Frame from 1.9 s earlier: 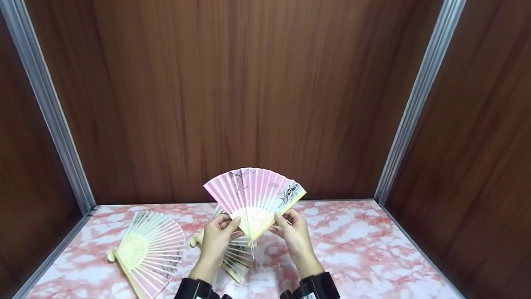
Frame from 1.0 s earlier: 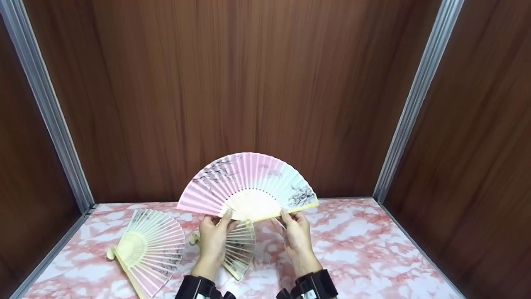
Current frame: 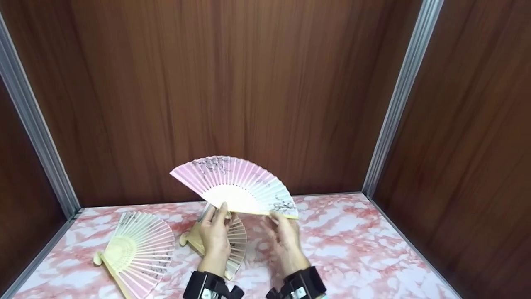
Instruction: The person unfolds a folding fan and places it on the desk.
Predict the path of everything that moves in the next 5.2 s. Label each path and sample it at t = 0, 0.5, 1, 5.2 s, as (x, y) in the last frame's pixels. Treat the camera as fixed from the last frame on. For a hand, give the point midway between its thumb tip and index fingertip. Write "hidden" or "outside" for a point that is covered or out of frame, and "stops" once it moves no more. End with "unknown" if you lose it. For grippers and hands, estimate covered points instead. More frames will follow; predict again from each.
pink and white folding fan: (236, 186) (266, 204) (295, 229) (296, 240)
left hand: (228, 200) (245, 204) (276, 230) (239, 283)
right hand: (276, 207) (304, 235) (328, 264) (272, 268)

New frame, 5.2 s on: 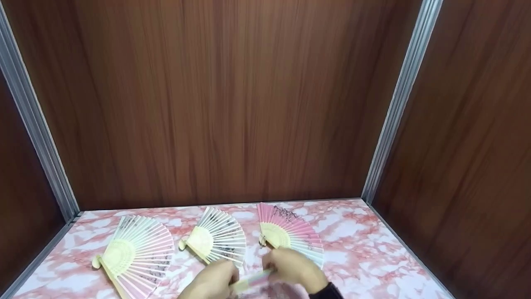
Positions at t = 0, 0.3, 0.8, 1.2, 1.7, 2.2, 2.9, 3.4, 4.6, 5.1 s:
pale pink and mint folding fan: (251, 280) (260, 225) (249, 201) (251, 205) (250, 203) (249, 196) (248, 190) (244, 185) (244, 184) (255, 185)
left hand: (239, 288) (251, 246) (255, 216) (256, 220) (256, 219) (250, 215) (244, 213) (235, 213) (233, 206) (250, 211)
right hand: (272, 273) (281, 210) (255, 205) (255, 215) (257, 212) (262, 209) (268, 206) (272, 205) (263, 206) (272, 204)

